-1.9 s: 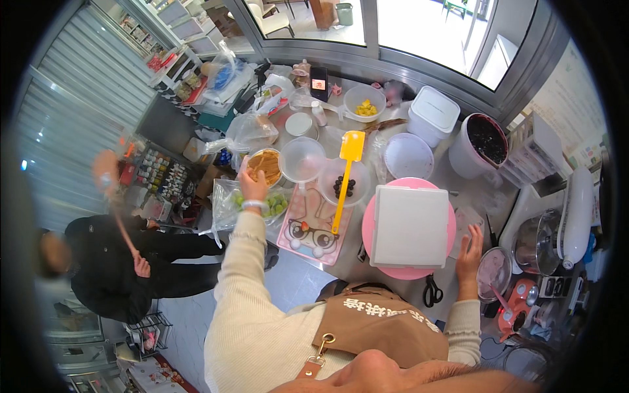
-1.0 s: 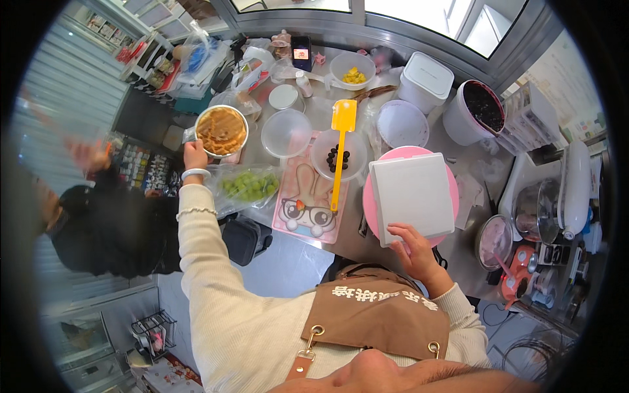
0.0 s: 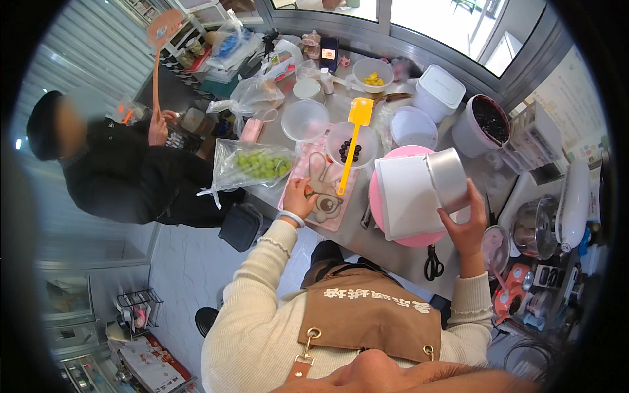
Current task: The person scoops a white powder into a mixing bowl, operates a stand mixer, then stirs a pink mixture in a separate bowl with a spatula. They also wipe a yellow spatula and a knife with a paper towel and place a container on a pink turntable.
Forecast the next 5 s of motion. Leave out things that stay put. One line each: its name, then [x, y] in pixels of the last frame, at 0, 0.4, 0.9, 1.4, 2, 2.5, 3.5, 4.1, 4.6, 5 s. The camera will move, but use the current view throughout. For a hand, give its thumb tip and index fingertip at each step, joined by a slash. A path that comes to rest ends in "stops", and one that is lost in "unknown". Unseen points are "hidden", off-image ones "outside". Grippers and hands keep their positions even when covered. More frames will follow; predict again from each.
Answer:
round metal cake pan: [449, 180] [433, 191] [432, 194] [427, 189] stops
strawberry: [309, 192] [316, 178] [326, 160] [337, 141] [344, 135] [344, 135] [344, 135] [344, 135] hidden hidden
empty clear plastic bowl: [305, 120] [305, 120] [305, 120] [305, 120] [299, 123] [269, 112] stops
clear bowl of dark berries: [351, 146] [351, 146] [351, 146] [351, 146] [351, 146] [351, 146] [353, 140] [354, 118] [345, 107] [345, 107]
yellow spatula: [354, 140] [354, 140] [354, 140] [354, 140] [356, 138] [361, 143] [375, 133] [359, 107] [350, 109] [351, 114]
left hand: [316, 196]/[308, 181] [319, 194]/[319, 181] [337, 167]/[337, 160] [337, 146]/[331, 135] [282, 129]/[274, 125] [259, 119]/[252, 114] [334, 133]/[330, 134] [334, 103]/[333, 99] [328, 100]/[328, 98] [366, 201]/[367, 196]
right hand: [448, 210]/[470, 182] [423, 221]/[423, 199] [416, 230]/[423, 210] [390, 215]/[397, 200] [341, 177]/[352, 163] [344, 168]/[360, 153] [355, 158]/[368, 151] [352, 133]/[358, 125] [346, 140]/[352, 133] [429, 198]/[434, 182]

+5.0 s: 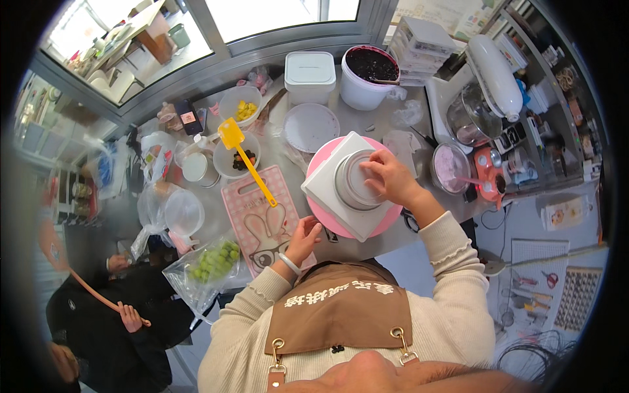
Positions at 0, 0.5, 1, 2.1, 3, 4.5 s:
pink bunny cutting board: [267, 222] [265, 224] [267, 225] [281, 253] [278, 265] [268, 333]
white paper towel: [402, 148] [402, 148] [402, 148] [402, 148] [413, 126] [302, 370]
left hand: [319, 223]/[316, 217] [269, 261]/[247, 270] [265, 273]/[253, 282] [263, 305]/[266, 293] [269, 312]/[270, 308] [273, 375]/[275, 370]
right hand: [370, 183]/[365, 167] [365, 183]/[359, 170] [303, 245]/[305, 231] [345, 245]/[344, 252] [411, 135]/[418, 128] [310, 373]/[299, 378]

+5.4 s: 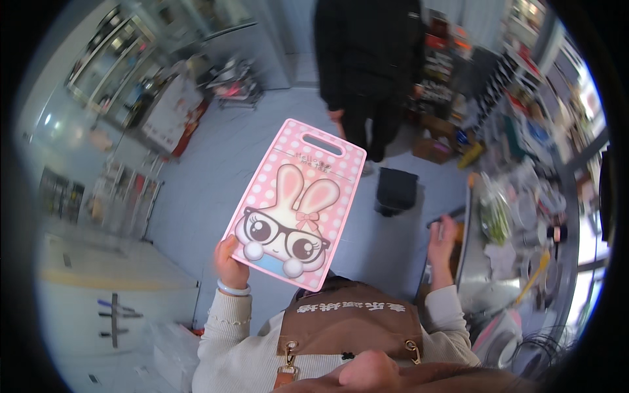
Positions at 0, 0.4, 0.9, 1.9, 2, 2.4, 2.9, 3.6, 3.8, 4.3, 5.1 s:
pink bunny cutting board: [296, 203] [281, 200] [231, 166] [202, 69] [206, 63] [220, 57] [229, 60] [225, 56] stops
left hand: [229, 236]/[238, 230] [235, 236]/[241, 230] [205, 191]/[209, 190] [194, 56]/[192, 60] [199, 50]/[197, 54] [218, 44]/[216, 47] [228, 48]/[228, 49] [221, 59]/[221, 56] [209, 67]/[208, 67] [183, 81]/[184, 85] [178, 70]/[179, 72]
right hand: [437, 228]/[447, 220] [355, 191]/[345, 200] [278, 174]/[278, 192] [249, 80]/[248, 90] [249, 77]/[248, 87] [248, 60]/[247, 67] [234, 76]/[234, 82] [230, 82]/[232, 88] [232, 91]/[233, 97] [196, 70]/[199, 70] [186, 79]/[189, 76]

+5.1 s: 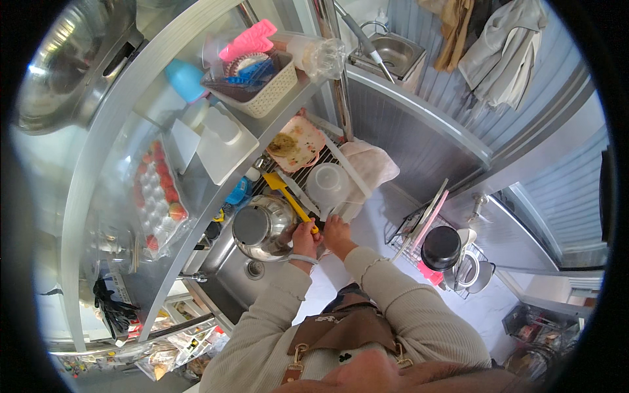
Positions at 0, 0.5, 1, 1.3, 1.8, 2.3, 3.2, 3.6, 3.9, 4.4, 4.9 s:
yellow spatula: [290, 199] [292, 197] [295, 226] [317, 255] [440, 362] outside hidden hidden hidden hidden hidden
long black-handled knife: [301, 197] [305, 205] [306, 222] [336, 239] [424, 387] outside hidden hidden hidden hidden hidden
left hand: [311, 220]/[312, 224] [324, 233]/[321, 230] [326, 271]/[324, 267] [360, 299]/[356, 291] outside/[393, 391] outside outside unknown
right hand: [323, 234]/[331, 223] [315, 238]/[316, 237] [321, 256]/[328, 260] [350, 282]/[356, 280] outside outside outside unknown

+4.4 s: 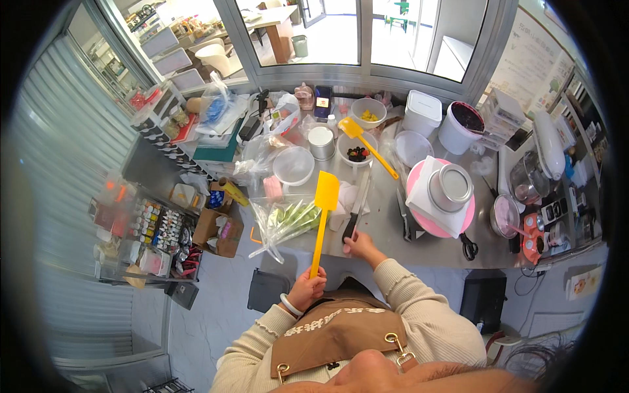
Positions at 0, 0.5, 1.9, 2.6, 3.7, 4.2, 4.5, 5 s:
white paper towel: [347, 201] [342, 196] [351, 191] [350, 173] [345, 191] [379, 231] [388, 229] [385, 232]
yellow spatula: [322, 220] [318, 176] [349, 185] [354, 205] [351, 170] [340, 192] [339, 193] [339, 198]
left hand: [324, 279]/[322, 275] [316, 230]/[323, 239] [325, 236]/[324, 251] [332, 258]/[325, 269] [331, 237]/[329, 255] [325, 237]/[325, 255] [326, 232]/[327, 242] [340, 236]/[336, 227]
right hand: [347, 239]/[355, 237] [339, 208]/[343, 200] [344, 179]/[347, 178] [340, 169]/[352, 160] [345, 186]/[327, 195] [374, 233]/[371, 230] [387, 230]/[384, 227] [389, 232]/[383, 228]

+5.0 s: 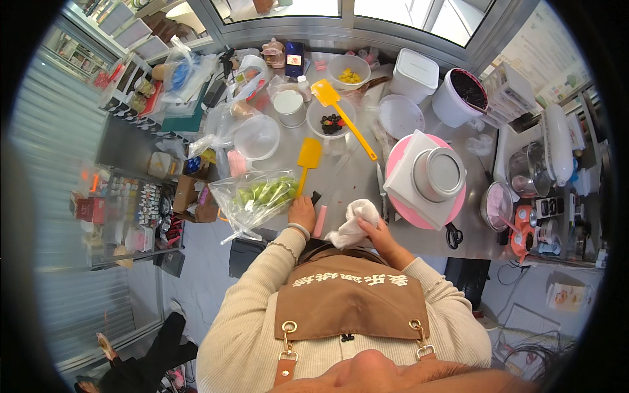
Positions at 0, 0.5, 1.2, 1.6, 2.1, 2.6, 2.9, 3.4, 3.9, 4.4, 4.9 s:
white paper towel: [354, 223] [317, 207] [337, 173] [381, 176] [374, 210] [365, 220] [342, 219] [311, 214] [356, 176] [352, 172] [344, 162]
long black-handled knife: [326, 180] [341, 178] [303, 237] [321, 232] [305, 187] [306, 178] stops
pink-handled palette knife: [327, 196] [327, 196] [327, 196] [327, 196] [327, 196] [330, 195] [337, 188] [324, 215] [293, 234] [319, 190] [324, 195]
left hand: [311, 211]/[307, 201] [318, 225]/[314, 219] [280, 292]/[276, 283] [290, 288]/[284, 283] [307, 232]/[294, 225] [325, 226]/[315, 218] [320, 233]/[313, 230] [306, 265]/[294, 264] [281, 283]/[271, 280] [312, 228]/[301, 219] [285, 190]/[277, 178]
right hand: [360, 219]/[356, 211] [314, 196]/[306, 202] [337, 165]/[334, 171] [381, 172]/[378, 168] [394, 194]/[385, 188] [383, 211]/[365, 206] [341, 216]/[331, 212] [309, 212]/[309, 204] [355, 179]/[358, 167] [346, 171]/[353, 161] [338, 172]/[349, 153]

